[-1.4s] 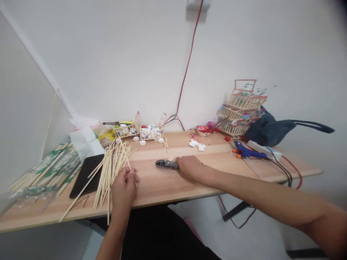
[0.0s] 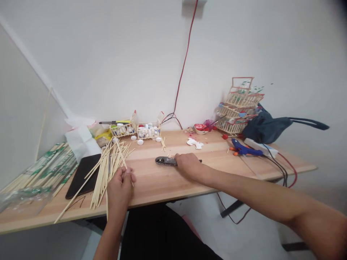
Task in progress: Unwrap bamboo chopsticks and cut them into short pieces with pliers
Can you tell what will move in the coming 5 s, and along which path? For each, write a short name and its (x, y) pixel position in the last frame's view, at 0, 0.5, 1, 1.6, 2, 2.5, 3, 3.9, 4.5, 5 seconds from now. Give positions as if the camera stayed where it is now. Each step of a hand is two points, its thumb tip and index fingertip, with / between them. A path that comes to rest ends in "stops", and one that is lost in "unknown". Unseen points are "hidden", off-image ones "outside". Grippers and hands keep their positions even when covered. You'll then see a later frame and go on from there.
black cutting pliers: (170, 162) (174, 155) (183, 129) (189, 130) (187, 131) stops
short bamboo chopstick: (127, 169) (133, 163) (170, 135) (180, 138) (179, 139) stops
left hand: (130, 170)/(133, 176) (136, 160)/(136, 164) (173, 142)/(169, 147) (155, 159)/(157, 161) (151, 161)/(155, 167) (155, 159)/(155, 164) (154, 158)/(155, 162) (151, 163)/(154, 167) (158, 148)/(158, 152) (142, 159)/(137, 163)
right hand: (182, 163)/(181, 163) (173, 164)/(177, 168) (177, 132)/(174, 136) (181, 131)/(182, 136) (180, 132)/(182, 137) (179, 134)/(181, 138) unknown

